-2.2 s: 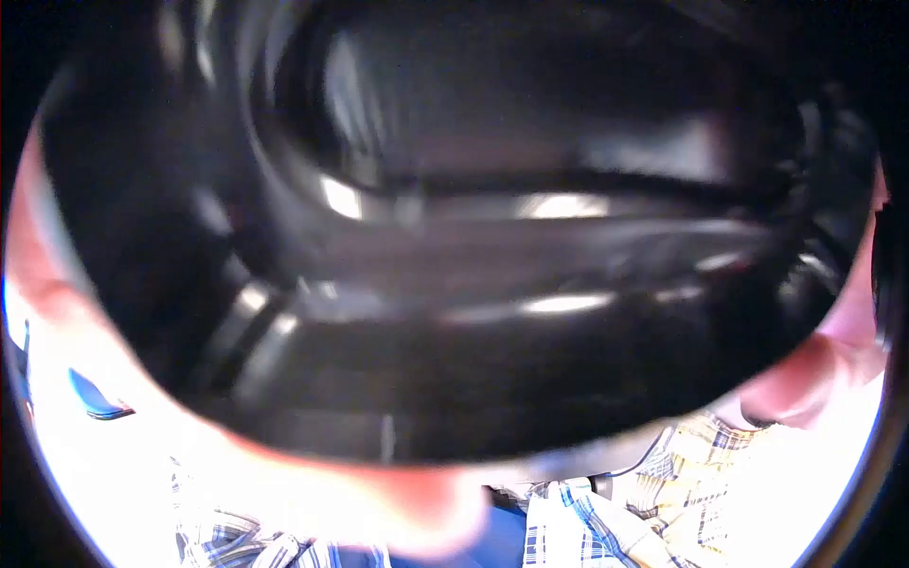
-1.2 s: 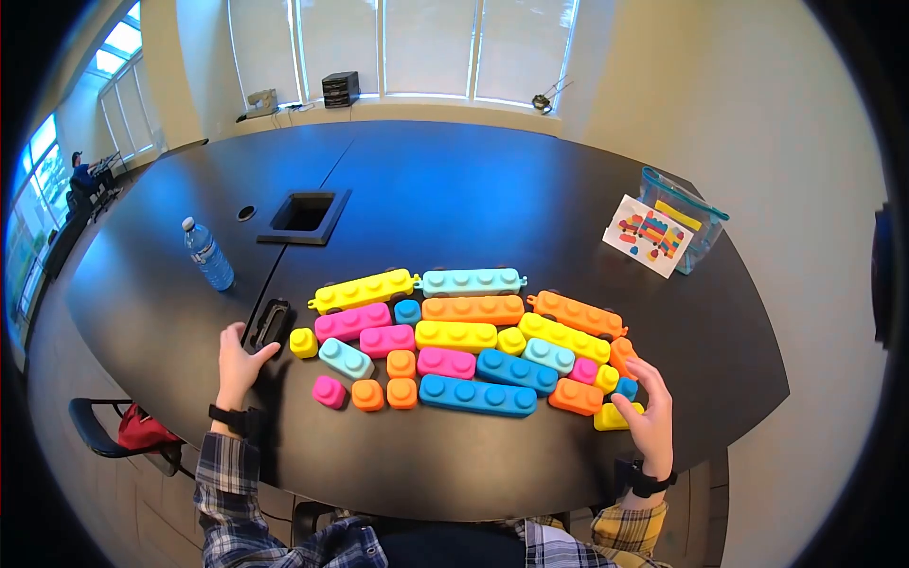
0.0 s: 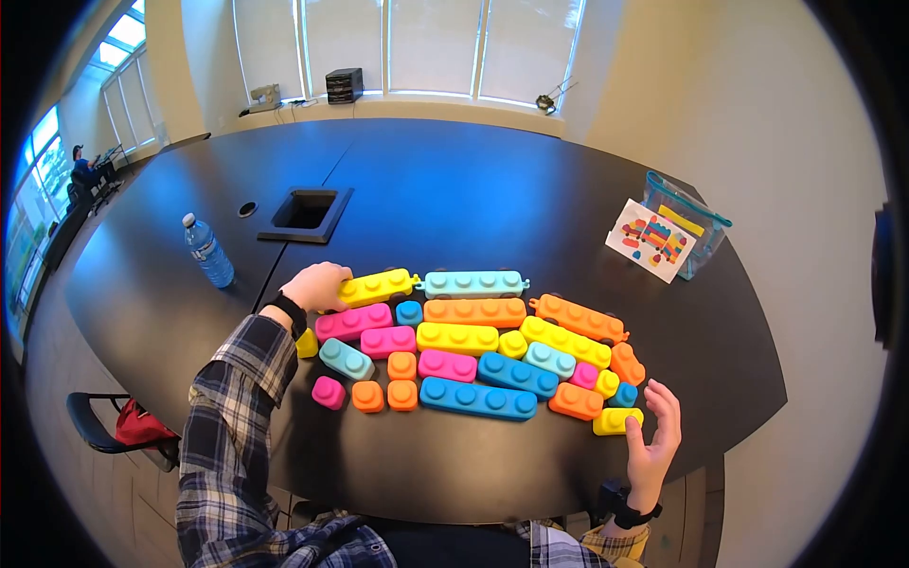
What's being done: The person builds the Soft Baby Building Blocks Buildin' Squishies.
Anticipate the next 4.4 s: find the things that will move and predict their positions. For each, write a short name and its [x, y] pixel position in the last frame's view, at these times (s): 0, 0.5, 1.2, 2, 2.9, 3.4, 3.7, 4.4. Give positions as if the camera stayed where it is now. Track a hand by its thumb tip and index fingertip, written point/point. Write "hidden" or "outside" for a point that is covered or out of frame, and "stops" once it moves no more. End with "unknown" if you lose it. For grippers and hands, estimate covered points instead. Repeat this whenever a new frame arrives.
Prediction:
yellow wheeled train base: [365, 290] [381, 390] [453, 499] [421, 536] outside outside outside outside
pink one-stud block: [328, 393] [328, 393] [328, 393] [328, 393] [286, 475] [269, 510] [350, 557] [356, 565]
left hand: [344, 303]/[345, 279] [337, 423]/[337, 379] [415, 507]/[424, 480] [384, 543]/[384, 520] [302, 558]/[295, 539] [276, 543]/[267, 525] outside outside
right hand: [626, 414]/[645, 388] [572, 482]/[590, 453] [489, 510]/[493, 494] [468, 549]/[467, 532] outside outside stops

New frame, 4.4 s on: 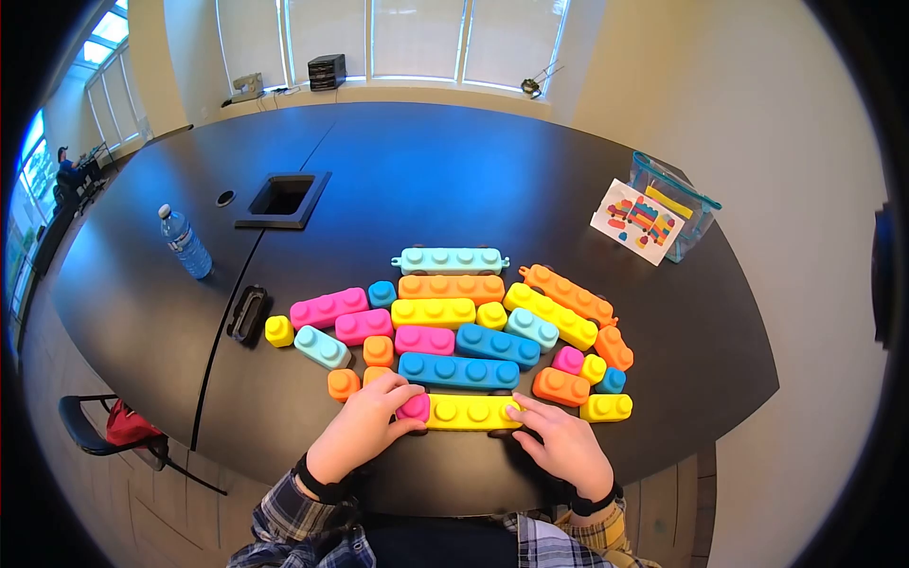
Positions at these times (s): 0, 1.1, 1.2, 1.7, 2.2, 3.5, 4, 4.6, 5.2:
yellow wheeled train base: [466, 413] [449, 433] [449, 433] [449, 433] [449, 433] [435, 472] [435, 477] [429, 481] [425, 490]
pink one-stud block: [413, 408] [400, 429] [400, 429] [400, 429] [400, 429] [391, 450] [389, 452] [374, 467] [374, 467]
pink three-stud block: [330, 307] [329, 319] [326, 320] [347, 331] [445, 452] [447, 471] [439, 477] [432, 485] [424, 499]
yellow one-stud block: [278, 331] [278, 331] [278, 331] [278, 331] [278, 331] [278, 331] [278, 331] [266, 373] [378, 480]
left hand: [421, 423]/[421, 390] [306, 322]/[300, 309] [305, 322]/[296, 312] [312, 348]/[303, 323] [405, 448]/[410, 415] [386, 458]/[393, 439] [384, 457]/[390, 438] [269, 385]/[267, 350] [386, 476]/[392, 440]
right hand: [516, 434]/[511, 410] [512, 448]/[514, 421] [512, 450]/[514, 424] [509, 459]/[512, 424] [484, 452]/[482, 414] [469, 465]/[474, 437] [492, 461]/[495, 444] [489, 463]/[493, 446] [483, 471]/[486, 455]

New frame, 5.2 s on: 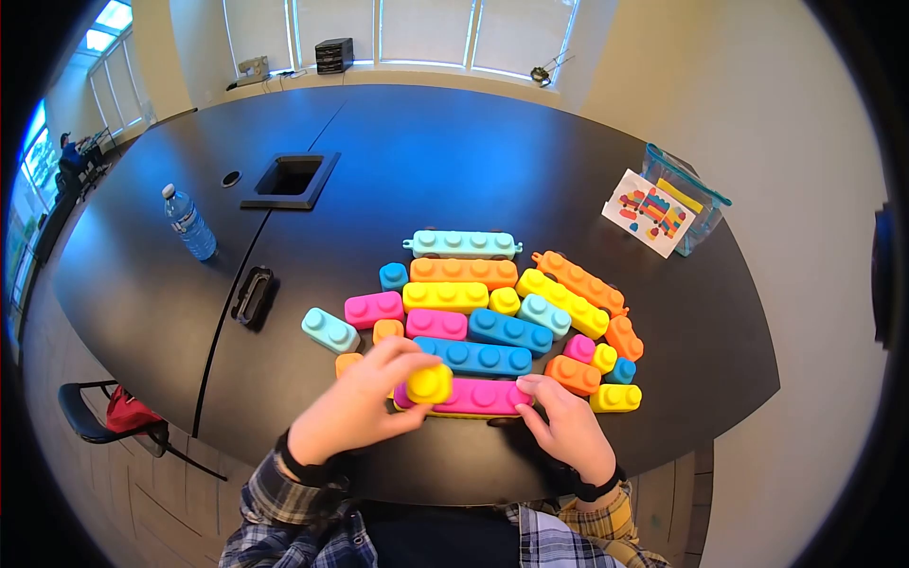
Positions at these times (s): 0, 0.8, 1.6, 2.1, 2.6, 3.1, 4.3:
yellow wheeled train base: [466, 415] [472, 418] [461, 433] stops
pink one-stud block: [403, 396] [403, 396] [403, 396] [403, 396] [409, 403] [414, 409] [418, 416]
pink three-stud block: [484, 396] [505, 405] [489, 441] [489, 441] [489, 441] [489, 441] hidden
yellow one-stud block: [429, 383] [455, 394] [446, 426] stops
light blue two-stud block: [331, 331] [331, 331] [331, 331] [324, 341] [485, 408] [501, 413] [501, 415]
left hand: [421, 402]/[432, 358] [443, 412]/[460, 368] [330, 355]/[343, 301] [307, 358]/[309, 323] [452, 419]/[468, 369] [419, 423]/[434, 378] [418, 423]/[435, 383]
right hand: [519, 403]/[522, 385] [517, 404]/[523, 387] [532, 405]/[538, 379] [543, 410]/[550, 378] [492, 422]/[487, 380] [510, 426]/[506, 390] [514, 424]/[515, 390]

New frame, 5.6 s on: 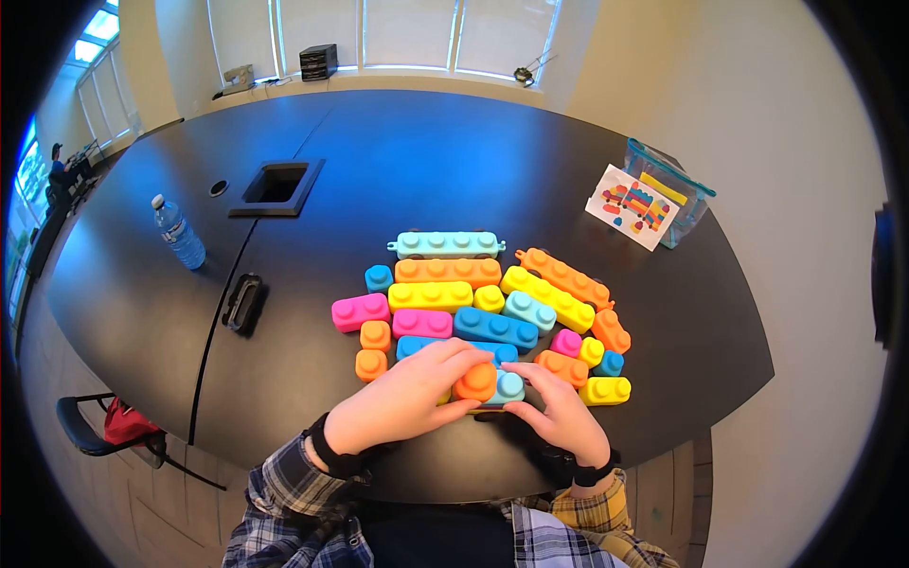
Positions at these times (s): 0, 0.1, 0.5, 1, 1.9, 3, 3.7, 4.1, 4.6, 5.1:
yellow wheeled train base: hidden hidden hidden [442, 411] [462, 416] [445, 415] [440, 421] [363, 358] [327, 297] [312, 340]
pink one-stud block: hidden hidden [390, 384] [390, 384] hidden [397, 394] hidden hidden hidden [270, 341]
pink three-stud block: hidden hidden hidden hidden hidden hidden hidden [373, 344] [334, 283] [323, 321]
yellow one-stud block: [430, 369] [430, 369] [430, 369] [430, 369] hidden [426, 390] [420, 399] [303, 342] [300, 280] [287, 313]
light blue two-stud block: [501, 388] [502, 387] [501, 389] [500, 389] [495, 404] [482, 407] [472, 413] [380, 331] [341, 269] [329, 300]
orange one-stud block: [476, 381] [475, 382] [474, 382] [473, 387] [473, 387] [467, 385] [462, 392] [329, 312] [321, 251] [305, 284]
orange one-stud block: [371, 365] [371, 365] [371, 365] [370, 367] [502, 360] [509, 387] [502, 392] [375, 289] [347, 237] [333, 266]
left hand: [468, 402]/[488, 355] [471, 403]/[488, 357] [468, 404]/[484, 357] [359, 377]/[368, 348] [489, 387]/[498, 323] [412, 417]/[415, 372] [410, 420]/[407, 391] [332, 371]/[319, 336] [311, 309]/[298, 284] [300, 317]/[271, 275]
right hand: [503, 406]/[505, 362] [503, 404]/[503, 364] [501, 405]/[502, 365] [502, 407]/[503, 365] [500, 382]/[506, 320] [500, 412]/[502, 368] [492, 418]/[492, 376] [508, 419]/[510, 355] [500, 461]/[491, 402] [557, 453]/[555, 411]

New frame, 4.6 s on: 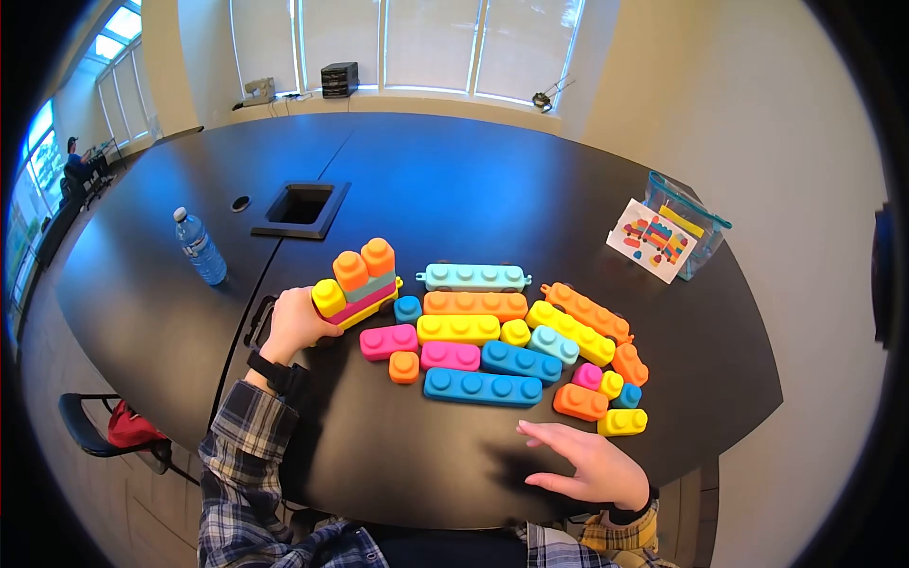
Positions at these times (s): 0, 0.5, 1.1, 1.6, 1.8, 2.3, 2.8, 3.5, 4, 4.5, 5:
yellow wheeled train base: [355, 315] [341, 361] stops
pink three-stud block: [364, 302] [354, 342] stops
yellow one-stud block: [328, 297] [314, 339] stops
light blue two-stud block: [369, 288] [358, 328] stops
orange one-stud block: [351, 270] [336, 312] stops
orange one-stud block: [378, 257] [364, 295] stops
light blue wheeled train base: [474, 277] [474, 277] [474, 277] [474, 300] [500, 290] [508, 468] [484, 478] [486, 475] [484, 475] [478, 486] [479, 508]
orange four-stud block: [476, 304] [476, 304] [476, 304] [476, 304] [476, 304] [476, 304] [476, 304] [476, 304] [473, 338] [501, 339] [490, 490]
left hand: [339, 326]/[325, 301] [331, 334]/[304, 291] [398, 409]/[387, 393] [380, 426]/[371, 414] [378, 430]/[367, 413] [442, 490]/[437, 434] [435, 477]/[434, 451] [435, 477]/[432, 455] [429, 480]/[429, 454] [414, 473]/[405, 433] [433, 487]/[437, 453]
right hand: [527, 478]/[521, 421] [584, 468]/[585, 429] [521, 278]/[519, 261] [506, 303]/[490, 281] [528, 299]/[515, 272] [536, 474]/[528, 432] [519, 480]/[519, 453] [538, 456]/[548, 439] [523, 326]/[520, 324] [551, 348]/[559, 330] [546, 479]/[554, 459]

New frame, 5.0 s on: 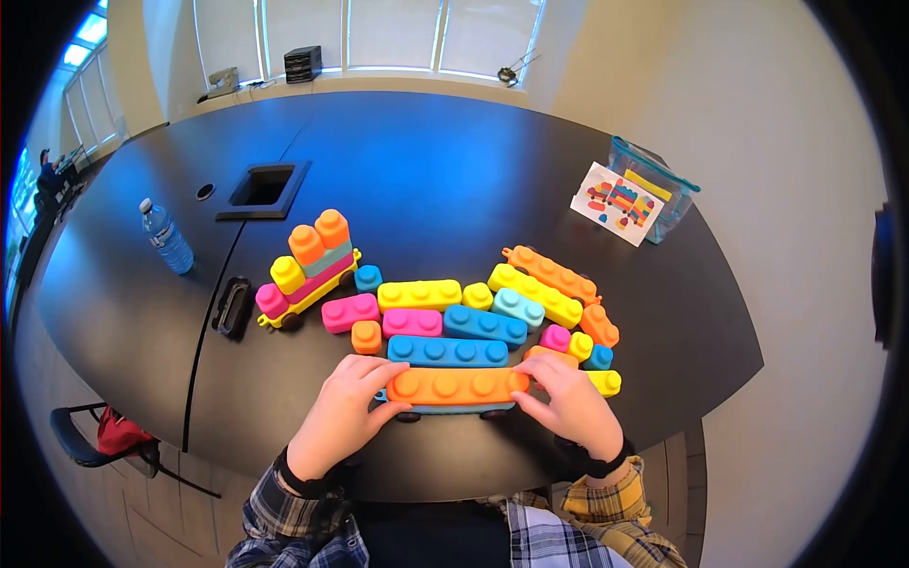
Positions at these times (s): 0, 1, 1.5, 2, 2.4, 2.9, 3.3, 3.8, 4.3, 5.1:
orange four-stud block: [457, 386] [451, 391] [448, 393] [448, 394] [446, 394] [447, 394] [446, 394] [446, 394] [444, 395] [447, 402]
dark blue one-stud block: [368, 278] [368, 278] [372, 278] [375, 279] [393, 357] [398, 388] [394, 388] stops
yellow three-stud block: [419, 294] [419, 294] [419, 294] [419, 294] [419, 294] [419, 294] [419, 294] [419, 294] [420, 296] [469, 345]
left hand: [405, 400]/[405, 360] [400, 406]/[397, 372] [394, 395]/[392, 364] [369, 279]/[369, 265] [383, 356]/[393, 331] [399, 400]/[411, 366] [406, 408]/[411, 366] [405, 408]/[411, 369] [391, 302]/[385, 282] [419, 351]/[413, 327]
right hand: [517, 390]/[521, 368] [503, 400]/[507, 378] [507, 399]/[510, 384] [505, 398]/[508, 386] [504, 399]/[507, 386] [504, 399]/[505, 386] [502, 399]/[505, 387] [503, 399]/[504, 388] [501, 399]/[503, 387] [506, 377]/[527, 319]

